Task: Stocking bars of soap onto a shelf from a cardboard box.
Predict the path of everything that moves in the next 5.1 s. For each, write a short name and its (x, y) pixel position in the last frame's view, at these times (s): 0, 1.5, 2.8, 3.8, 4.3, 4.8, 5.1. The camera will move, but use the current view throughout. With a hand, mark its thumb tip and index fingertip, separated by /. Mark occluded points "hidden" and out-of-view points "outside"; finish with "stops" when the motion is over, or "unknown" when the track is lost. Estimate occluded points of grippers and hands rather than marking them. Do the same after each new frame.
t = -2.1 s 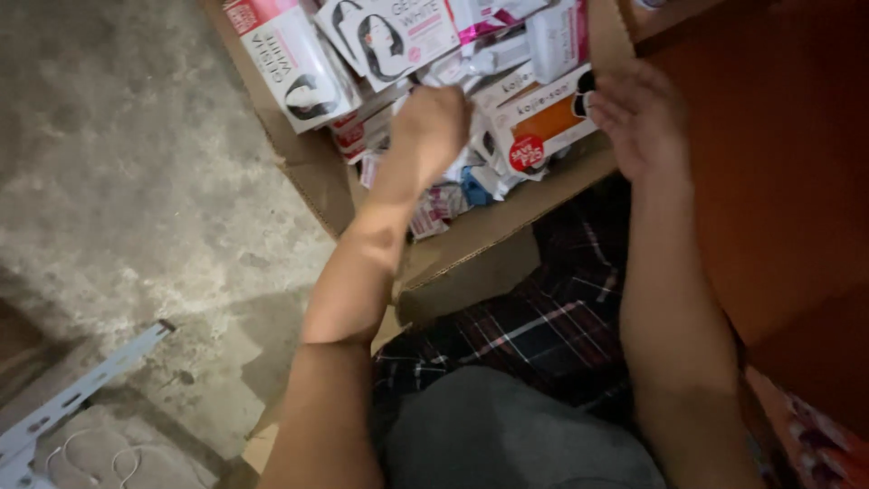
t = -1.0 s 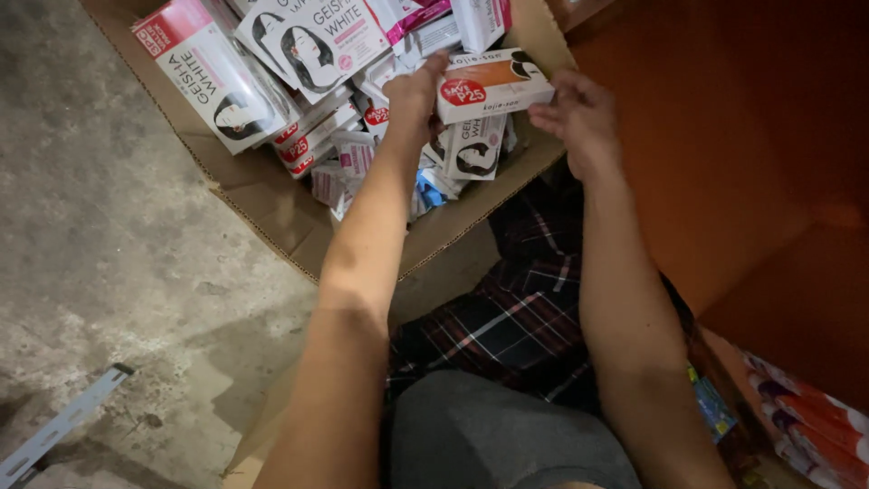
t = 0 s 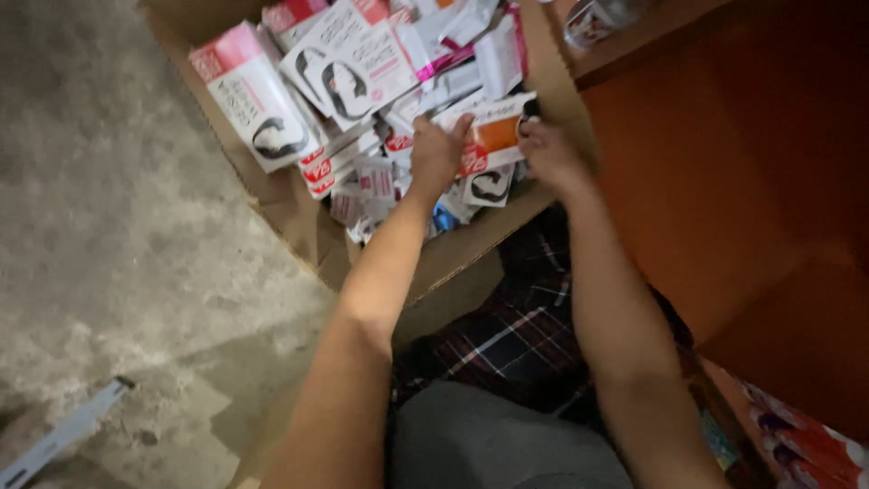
orange and white Kojie San soap box: (492, 136) hidden (510, 169) stops
white and pink wrapped soap bar: hidden (544, 149) (680, 372) (708, 401) (774, 462) (829, 483) outside
left hand: (471, 117)/(425, 128) (518, 146)/(497, 127) (659, 324)/(662, 314) (730, 348)/(687, 342) (813, 397)/(752, 394) outside/(820, 418) outside
right hand: (523, 143)/(519, 129) (601, 148)/(587, 136) (764, 416)/(758, 406) (782, 430)/(738, 427) outside outside outside

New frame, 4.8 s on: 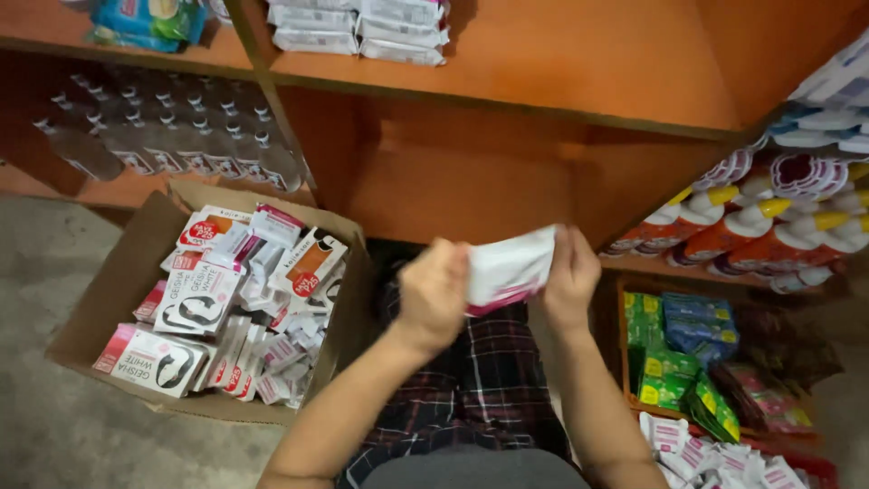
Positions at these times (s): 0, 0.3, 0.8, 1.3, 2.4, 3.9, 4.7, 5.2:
white and pink wrapped soap bar: (509, 270) (529, 226) (526, 54) (533, 58) (528, 48) stops
white and pink wrapped soap bar: (277, 225) (277, 225) (277, 225) (277, 225) (277, 225) (294, 230) (473, 306) (463, 298)
left hand: (455, 231)/(445, 249) (480, 186)/(472, 200) (499, 59)/(473, 48) (509, 74)/(492, 47) (203, 286)/(193, 285) (251, 234)/(251, 230) (431, 275)/(427, 282) (415, 270)/(418, 284)
right hand: (556, 241)/(546, 263) (585, 194)/(573, 212) (577, 37)/(569, 58) (574, 50)/(584, 61) (319, 210)/(322, 208) (319, 210)/(313, 207) (519, 277)/(523, 277) (508, 266)/(504, 272)

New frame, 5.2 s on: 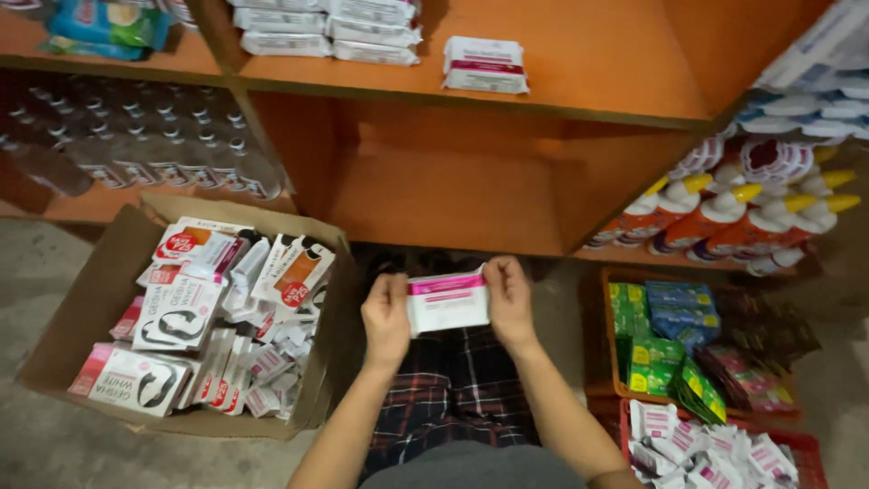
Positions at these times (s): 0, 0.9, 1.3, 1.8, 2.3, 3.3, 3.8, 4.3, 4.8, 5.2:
white and pink wrapped soap bar: (448, 302) (466, 318) (460, 299) (471, 293) (474, 274) (500, 140) (489, 37) (485, 43) (513, 96) (497, 68)
left hand: (399, 277)/(404, 291) (431, 300)/(424, 311) (415, 271)/(418, 283) (424, 268)/(426, 276) (425, 250)/(425, 268) (451, 99)/(446, 117) (442, 61)/(446, 38) (441, 81)/(451, 46) (483, 81)/(466, 53) (478, 53)/(464, 47)
right hand: (489, 269)/(485, 274) (504, 287)/(488, 295) (507, 272)/(502, 289) (508, 259)/(502, 274) (520, 243)/(514, 249) (557, 113)/(549, 131) (540, 63)/(543, 49) (520, 81)/(523, 57) (537, 61)/(527, 37) (563, 58)/(549, 58)

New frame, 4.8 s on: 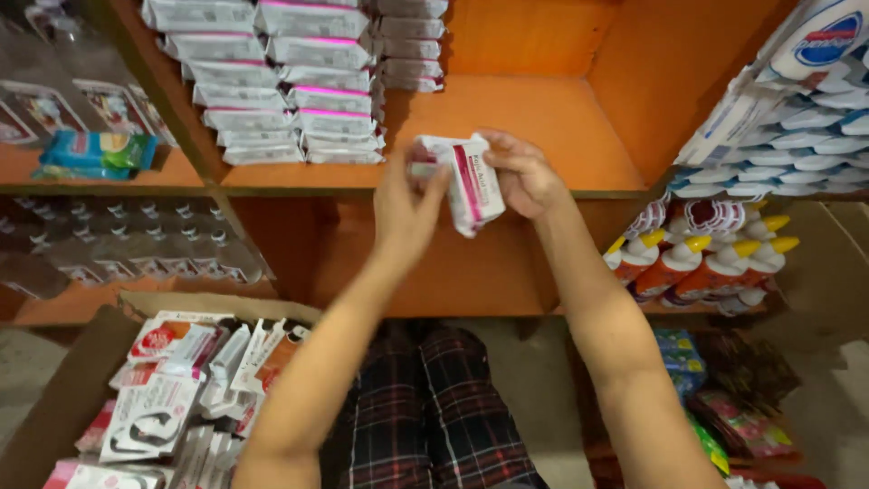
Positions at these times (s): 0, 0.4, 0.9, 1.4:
white and pink wrapped soap bar: (470, 183) (455, 158) (463, 139) (459, 143)
left hand: (442, 174)/(424, 152) (436, 149)/(424, 144) (448, 157)/(428, 140) (427, 166)/(423, 146)
right hand: (488, 152)/(477, 132) (511, 144)/(500, 144) (504, 159)/(504, 143) (503, 167)/(500, 150)

